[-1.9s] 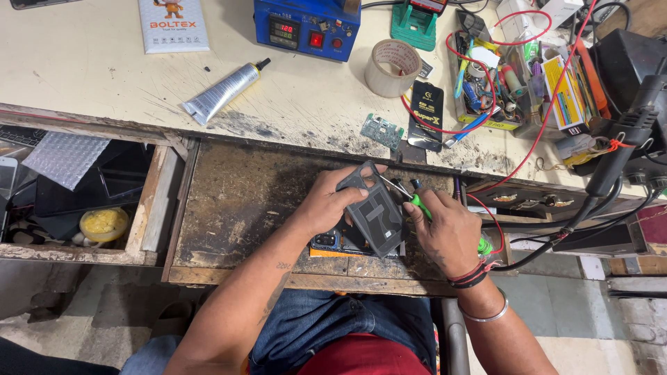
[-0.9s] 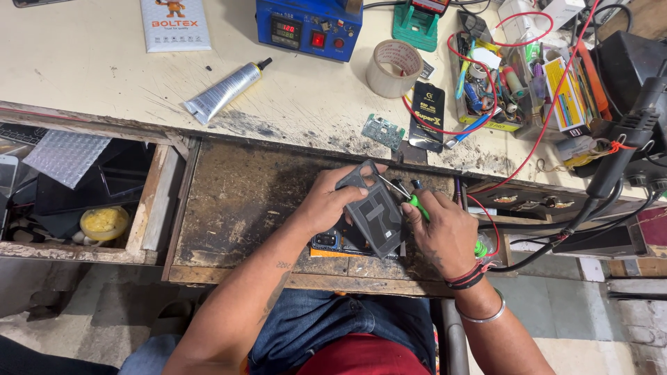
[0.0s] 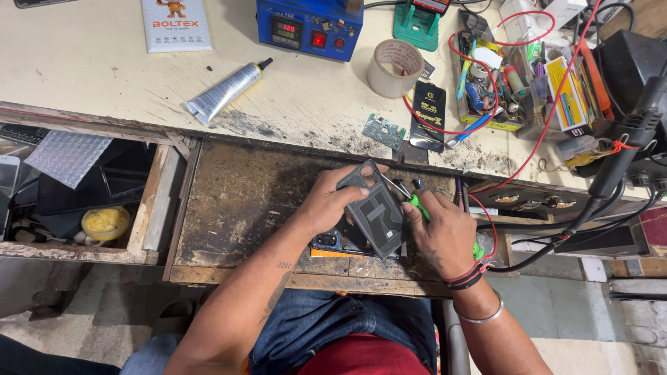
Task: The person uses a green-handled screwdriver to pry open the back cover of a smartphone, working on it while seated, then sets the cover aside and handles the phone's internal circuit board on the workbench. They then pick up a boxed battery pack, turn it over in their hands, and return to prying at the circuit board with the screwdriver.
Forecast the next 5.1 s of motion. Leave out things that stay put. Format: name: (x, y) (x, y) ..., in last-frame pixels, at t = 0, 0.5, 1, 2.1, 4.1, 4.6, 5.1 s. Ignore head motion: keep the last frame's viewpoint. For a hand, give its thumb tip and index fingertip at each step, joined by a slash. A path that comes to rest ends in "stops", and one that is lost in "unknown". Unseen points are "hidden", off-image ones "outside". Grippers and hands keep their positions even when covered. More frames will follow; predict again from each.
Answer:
green-handled electric screwdriver tool: (436, 220) (436, 220) (434, 220) (430, 229) (512, 91) stops
phone back cover: (374, 210) (374, 210) (375, 209) (376, 226) (356, 219) (353, 216) (363, 210)
left hand: (365, 192)/(384, 169) (364, 191)/(383, 169) (364, 191)/(380, 169) (383, 199)/(384, 185) (354, 190)/(366, 188) (353, 189)/(365, 188) (356, 174)/(349, 139)
right hand: (404, 204)/(417, 200) (405, 204)/(417, 202) (403, 206)/(412, 201) (399, 220)/(408, 210) unknown

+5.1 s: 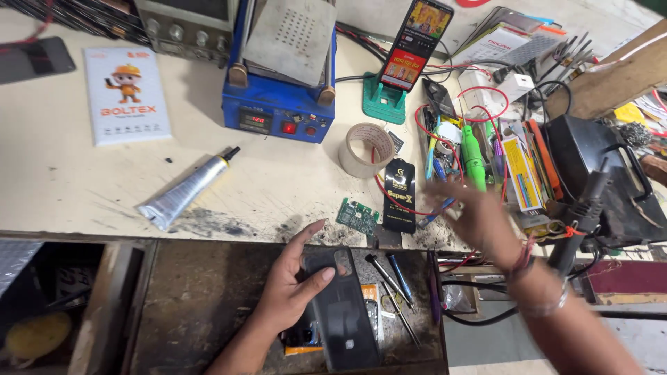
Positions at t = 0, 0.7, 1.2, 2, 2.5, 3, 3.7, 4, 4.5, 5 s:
phone back cover: (341, 309) (420, 299) (503, 373) (484, 342) (422, 322) (422, 313) (399, 315) (379, 324) (332, 322) (327, 318)
smartphone: (304, 329) (304, 329) (304, 329) (336, 315) (338, 314) (339, 313) (337, 317) (329, 319) (330, 322) (325, 316)
left hand: (332, 270)/(323, 226) (281, 261)/(287, 241) (309, 363)/(309, 292) (306, 353)/(291, 286) (309, 352)/(295, 287) (311, 348)/(297, 290) (312, 352)/(295, 289) (306, 356)/(289, 287) (302, 359)/(284, 288) (302, 360)/(288, 292)
right hand: (430, 205)/(425, 187) (467, 337)/(396, 314) outside outside/(462, 337) (455, 356)/(401, 331) (449, 354)/(409, 316) (425, 353)/(403, 316) (392, 361)/(391, 317) (346, 355)/(333, 322) (345, 349)/(328, 317)

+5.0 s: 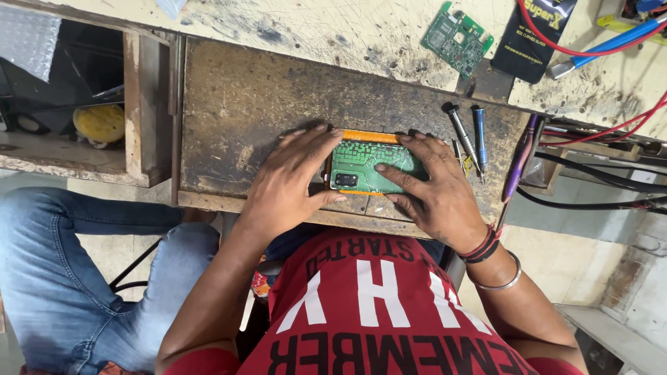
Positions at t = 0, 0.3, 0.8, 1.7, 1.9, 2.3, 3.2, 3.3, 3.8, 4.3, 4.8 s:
phone back cover: (377, 168) (378, 167) (377, 167) (379, 169) (376, 167) (388, 181) hidden hidden hidden hidden hidden
smartphone: (375, 168) (376, 167) (377, 167) (378, 168) (376, 166) (386, 180) (375, 200) (373, 194) (371, 195) (375, 191) (380, 201)
left hand: (342, 201)/(336, 131) (345, 193)/(345, 148) (344, 197)/(353, 158) (351, 192)/(372, 161) (334, 174)/(372, 153) (360, 191)/(360, 157) (394, 213)/(410, 195) (392, 206)/(411, 191) (326, 175)/(412, 163) (325, 164)/(405, 157) (338, 173)/(410, 172)
right hand: (389, 202)/(378, 168) (389, 202)/(377, 168) (391, 204)/(376, 167) (392, 200)/(386, 168) (396, 202)/(392, 166) (418, 199)/(414, 175) (394, 225)/(388, 214) (390, 226)/(386, 219) (398, 233)/(383, 212) (437, 278)/(432, 261) (460, 254)/(458, 236)

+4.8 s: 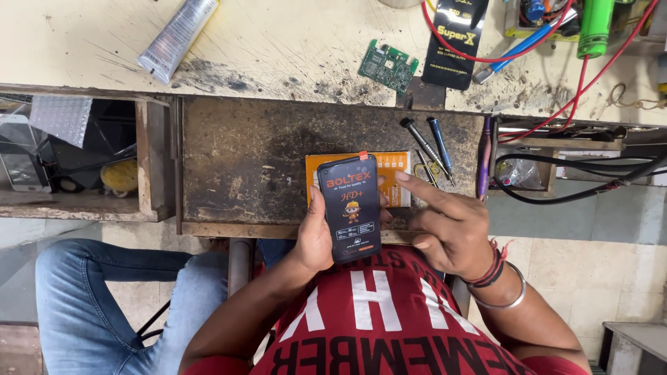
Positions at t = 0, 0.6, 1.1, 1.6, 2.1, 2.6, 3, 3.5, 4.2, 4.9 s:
smartphone: (351, 208) (324, 201) (309, 197) (311, 197) (316, 200) (325, 220) (362, 235) (354, 250) (371, 245) (391, 247)
yellow rubber band: (429, 172) (429, 172) (429, 172) (429, 172) (429, 172) (425, 171) (403, 209) (400, 221) (422, 219) (442, 219)
left hand: (307, 187)/(375, 180) (311, 193)/(338, 176) (310, 191)/(315, 171) (314, 192)/(314, 177) (320, 197)/(321, 177) (331, 219)/(331, 188) (364, 234)/(373, 199) (351, 248)/(369, 213) (376, 253)/(388, 223) (391, 260)/(400, 231)
right hand: (412, 239)/(422, 229) (543, 231)/(511, 236) (506, 165)/(510, 155) (486, 142)/(496, 134) (526, 215)/(533, 218) (433, 181)/(431, 176) (407, 213)/(409, 210) (407, 216)/(406, 230) (399, 241)/(398, 217) (416, 241)/(418, 224)

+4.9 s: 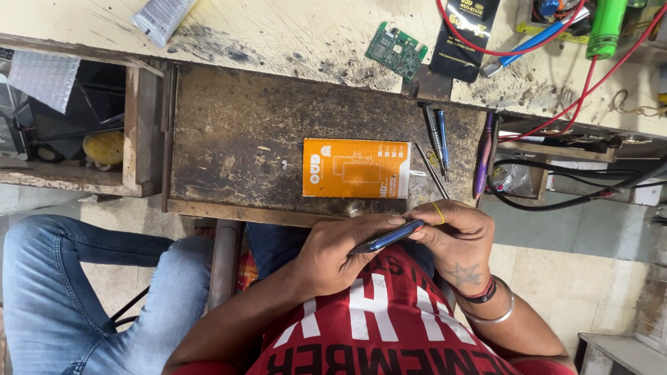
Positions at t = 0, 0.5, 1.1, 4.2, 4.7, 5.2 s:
smartphone: (386, 236) (382, 226) (351, 215) hidden hidden hidden
yellow rubber band: (439, 213) (437, 215) (413, 232) hidden hidden hidden
left hand: (385, 249)/(398, 219) (381, 241)/(385, 216) (351, 226)/(352, 210) (311, 164)/(312, 152) (311, 164)/(313, 155) (317, 166)/(319, 159)
right hand: (411, 233)/(415, 215) (404, 231)/(415, 215) (387, 243)/(397, 227) unknown

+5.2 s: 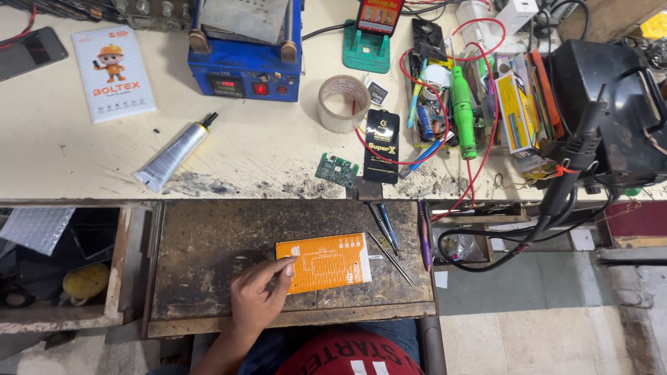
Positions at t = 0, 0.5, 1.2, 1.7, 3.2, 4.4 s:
small green circuit board: (337, 170) (337, 170) (332, 169) (327, 259) (329, 265) (329, 265)
yellow rubber band: hidden (367, 305) (256, 143) (253, 164) stops
left hand: (290, 266)/(290, 259) (367, 309)/(370, 301) (255, 171)/(265, 145) (312, 290)/(307, 241) (321, 278)/(316, 245) (322, 285)/(314, 254)
right hand: (664, 363)/(629, 343) (384, 334)/(360, 323) (341, 189)/(346, 161) (332, 279)/(336, 249) outside (393, 277)/(395, 269)

